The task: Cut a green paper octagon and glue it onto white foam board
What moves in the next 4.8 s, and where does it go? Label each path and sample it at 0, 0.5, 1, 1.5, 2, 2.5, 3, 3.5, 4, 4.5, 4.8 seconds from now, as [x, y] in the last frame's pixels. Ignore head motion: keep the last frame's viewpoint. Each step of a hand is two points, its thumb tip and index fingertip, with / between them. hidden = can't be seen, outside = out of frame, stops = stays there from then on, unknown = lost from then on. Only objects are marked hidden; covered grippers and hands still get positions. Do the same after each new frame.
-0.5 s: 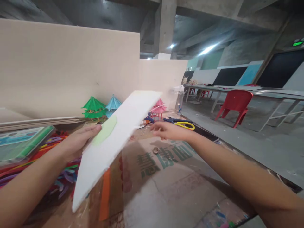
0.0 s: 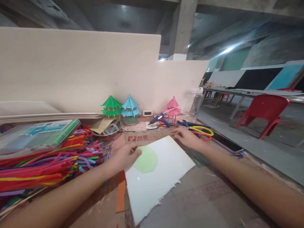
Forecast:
white foam board: [157, 172] [177, 167] stops
green paper octagon: [145, 159] [140, 161] [135, 163] [140, 167] [146, 186] [149, 183] [147, 172] [158, 161] [164, 159] [161, 157] [161, 158]
blue hot glue gun: [159, 120] [159, 120] [160, 120] [167, 121] [165, 132] [166, 140] [167, 134] [171, 129] stops
right hand: [171, 135]/[169, 132] [171, 129]/[167, 124] [162, 125]/[162, 123] [164, 127]/[167, 132] [165, 139]/[169, 145] [168, 147]/[177, 154] [169, 138]/[178, 148] [172, 128]/[172, 138] stops

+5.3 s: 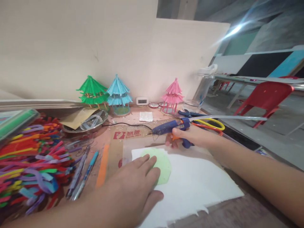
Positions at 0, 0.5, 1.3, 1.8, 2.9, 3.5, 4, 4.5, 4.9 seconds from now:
green paper octagon: [157, 166] [157, 166] [157, 165] [156, 165] [152, 153] [148, 150] stops
blue hot glue gun: [172, 128] [173, 127] [173, 127] [173, 127] [189, 134] [177, 146] stops
left hand: [160, 195]/[157, 176] [159, 193]/[159, 172] [156, 191]/[157, 167] [155, 189]/[153, 171] [142, 156]/[136, 165] [143, 153]/[135, 159] stops
right hand: [171, 131]/[170, 142] [173, 130]/[173, 143] [172, 128]/[173, 140] [173, 128]/[173, 141] [197, 139]/[188, 148] [174, 159]/[173, 156] [174, 161]/[174, 154] [174, 161]/[174, 154] [175, 160]/[175, 156]

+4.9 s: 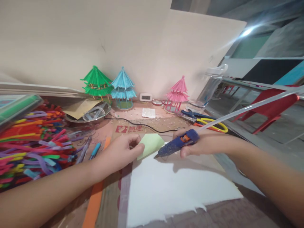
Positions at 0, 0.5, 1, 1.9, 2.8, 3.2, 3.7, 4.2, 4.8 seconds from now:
green paper octagon: [150, 144] [150, 145] [151, 145] [150, 145] [150, 145] [149, 146] [149, 146] [151, 150] [152, 151]
blue hot glue gun: [178, 143] [179, 141] [176, 144] [178, 141] [179, 143] [188, 111] [157, 106] stops
left hand: [143, 147]/[135, 152] [144, 147]/[135, 151] [144, 147]/[136, 152] [143, 148]/[135, 153] [143, 148]/[135, 152] [142, 147]/[134, 153] [141, 150]/[135, 156] [142, 155]/[136, 161] [143, 155]/[137, 162]
right hand: [177, 156]/[176, 153] [180, 154]/[180, 149] [176, 156]/[173, 148] [177, 154]/[176, 149] [180, 156]/[180, 149] [182, 115]/[178, 124] [156, 111]/[158, 111] [158, 111]/[159, 108] [173, 114]/[171, 114]

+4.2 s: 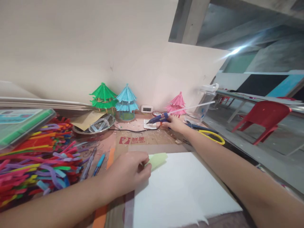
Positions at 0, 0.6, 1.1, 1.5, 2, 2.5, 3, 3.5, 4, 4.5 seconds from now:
green paper octagon: [156, 161] [157, 162] [158, 168] [160, 170] [161, 171] stops
left hand: [147, 166]/[142, 172] [148, 166]/[143, 173] [151, 181]/[148, 183] [153, 181]/[150, 183] [150, 184]/[151, 177] [150, 184]/[151, 175] [148, 184]/[150, 175] [152, 184]/[154, 180] [152, 185]/[155, 184] [152, 180]/[147, 183]
right hand: [160, 123]/[161, 120] [174, 126]/[173, 126] [171, 174]/[166, 177] [170, 178]/[170, 185] [171, 178]/[169, 185] [171, 180]/[169, 187] [168, 171]/[166, 171] [166, 172]/[164, 173] [168, 179]/[165, 179] [167, 184]/[163, 184]

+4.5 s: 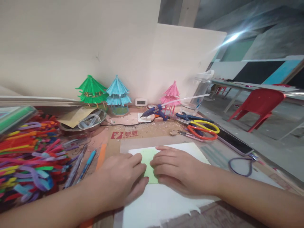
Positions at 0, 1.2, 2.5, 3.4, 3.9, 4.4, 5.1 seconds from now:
left hand: [143, 174]/[139, 178] [145, 175]/[147, 162] [143, 174]/[141, 170] [140, 159]/[144, 146] [146, 171]/[153, 169] [147, 171]/[149, 171] [146, 171]/[149, 170]
right hand: [158, 177]/[154, 178] [157, 165]/[157, 171] [156, 168]/[153, 167] [155, 163]/[150, 157] [159, 164]/[151, 166] [159, 171]/[154, 172] [156, 174]/[156, 176]

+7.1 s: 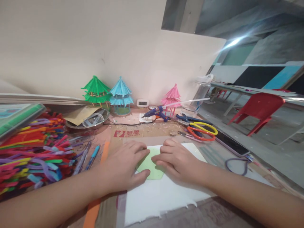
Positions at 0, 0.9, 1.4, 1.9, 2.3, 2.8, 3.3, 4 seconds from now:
left hand: [146, 171]/[149, 154] [146, 171]/[149, 155] [146, 171]/[150, 155] [146, 171]/[150, 155] [147, 170]/[150, 159] [149, 170]/[151, 170] [150, 170]/[148, 170] [150, 170]/[147, 171]

